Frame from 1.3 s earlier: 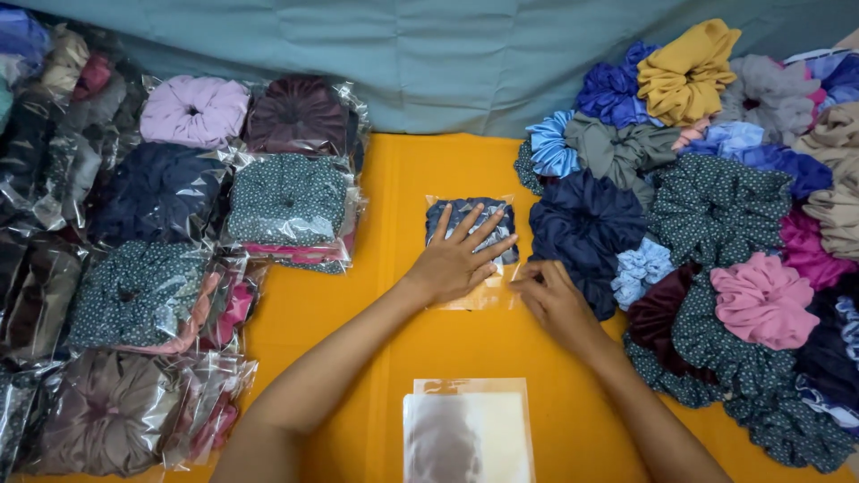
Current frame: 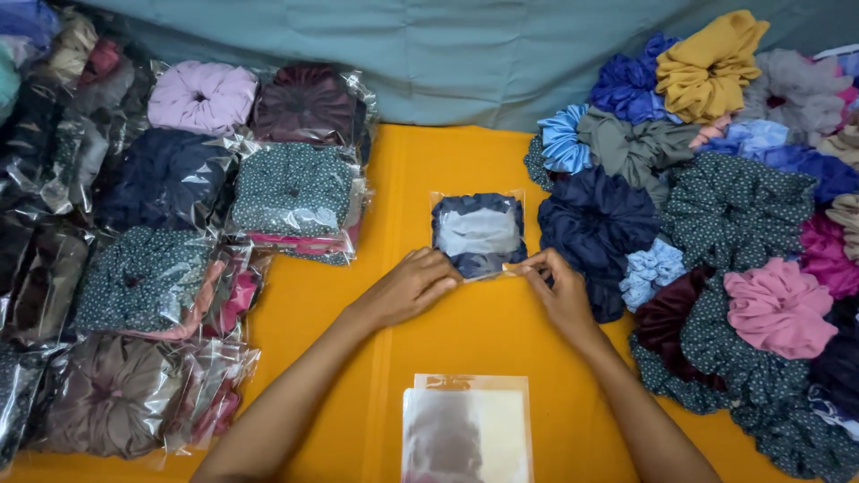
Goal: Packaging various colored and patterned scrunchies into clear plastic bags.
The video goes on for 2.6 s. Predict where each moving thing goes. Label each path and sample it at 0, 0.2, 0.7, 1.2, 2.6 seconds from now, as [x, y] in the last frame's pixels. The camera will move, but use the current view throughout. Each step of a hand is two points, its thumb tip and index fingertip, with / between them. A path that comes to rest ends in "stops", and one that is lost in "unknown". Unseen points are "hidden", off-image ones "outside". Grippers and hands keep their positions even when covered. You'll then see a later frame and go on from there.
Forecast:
left hand: [460, 284]/[457, 283] [452, 286]/[447, 280] [450, 271]/[445, 269] [451, 266]/[444, 268] [445, 269]/[450, 254]
right hand: [525, 269]/[524, 264] [527, 269]/[526, 263] [532, 266]/[532, 261] [535, 267]/[540, 255] [523, 273]/[520, 249]

